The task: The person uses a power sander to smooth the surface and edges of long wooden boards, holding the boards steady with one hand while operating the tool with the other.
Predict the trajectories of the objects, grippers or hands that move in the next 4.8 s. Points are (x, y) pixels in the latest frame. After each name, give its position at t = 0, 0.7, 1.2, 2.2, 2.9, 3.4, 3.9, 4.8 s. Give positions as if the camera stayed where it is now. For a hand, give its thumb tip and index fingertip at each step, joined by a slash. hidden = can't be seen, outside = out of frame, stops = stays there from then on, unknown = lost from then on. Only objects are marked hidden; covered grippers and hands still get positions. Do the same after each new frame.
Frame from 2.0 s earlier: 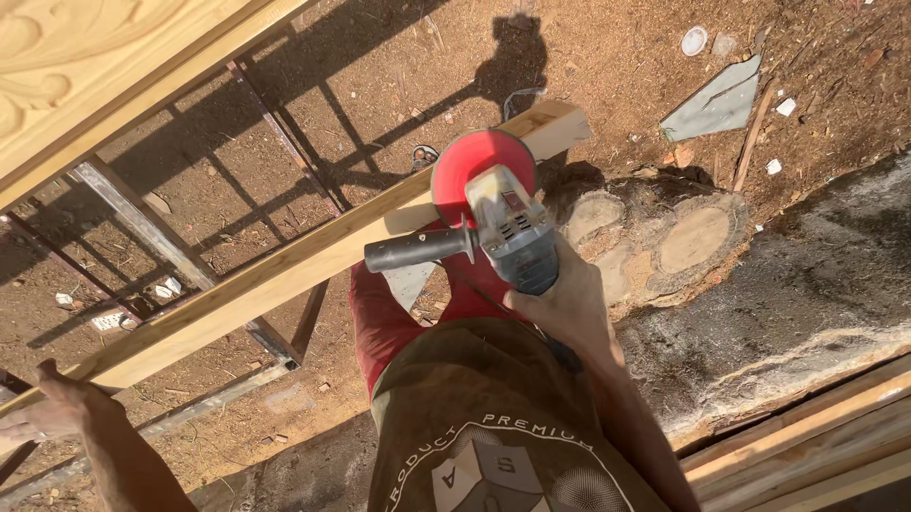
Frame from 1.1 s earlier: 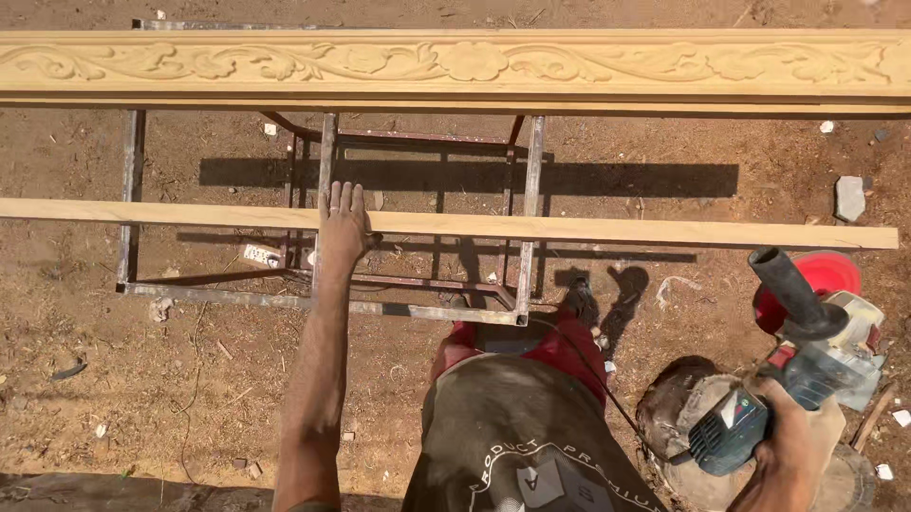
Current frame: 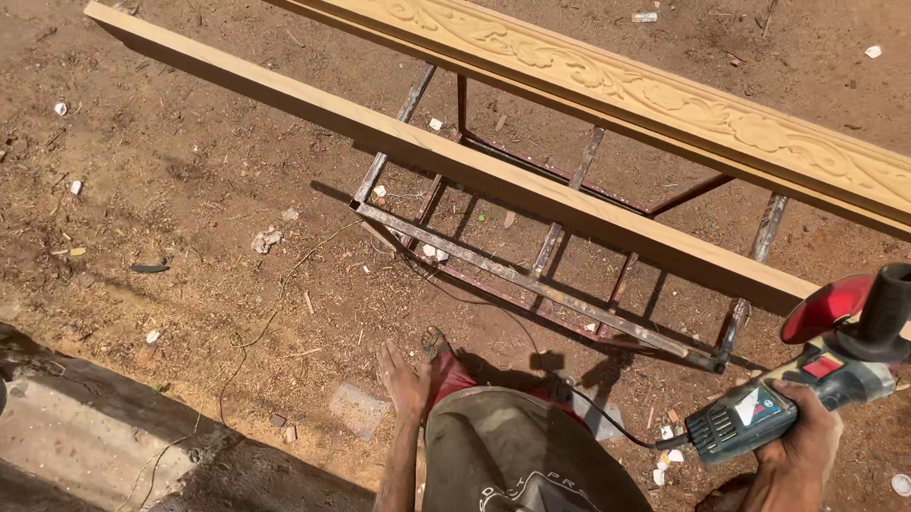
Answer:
power sander with red disc: (811, 381) (560, 218) (495, 200) (689, 300) (360, 90) outside (266, 28) (634, 239)
long narrow carved wooden board: (534, 196) (492, 214) (456, 233) (480, 222) (480, 222) (480, 222) (480, 222) (517, 208)
left hand: (426, 354)/(384, 336) (365, 82)/(327, 68) (367, 87)/(327, 75) (322, 163)/(286, 149) (227, 192)/(198, 183) (234, 223)/(215, 231) (237, 216)/(219, 224) (335, 48)/(310, 28)
right hand: (786, 384)/(789, 377) (559, 261)/(574, 233) (501, 231)/(518, 197) (662, 333)/(680, 323) (346, 110)/(362, 104) outside (252, 36)/(274, 39) (602, 246)/(624, 255)

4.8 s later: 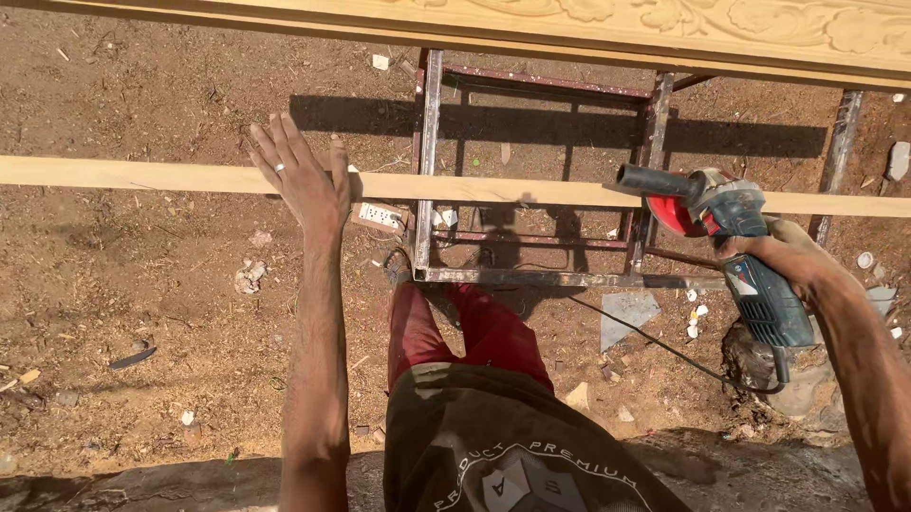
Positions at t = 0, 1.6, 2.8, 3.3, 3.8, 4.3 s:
power sander with red disc: (740, 235) outside outside (775, 208) (557, 119) (161, 189)
long narrow carved wooden board: (527, 192) (532, 211) (457, 149) stops
left hand: (332, 140)/(276, 122) (549, 153)/(490, 128) (485, 267)/(457, 230) (397, 426)/(368, 443) (330, 436)/(322, 442) (227, 438)/(224, 428)
right hand: (721, 254)/(723, 244) outside (893, 370)/(882, 353) (765, 224)/(749, 204) (555, 153)/(552, 140) (159, 220)/(163, 195)

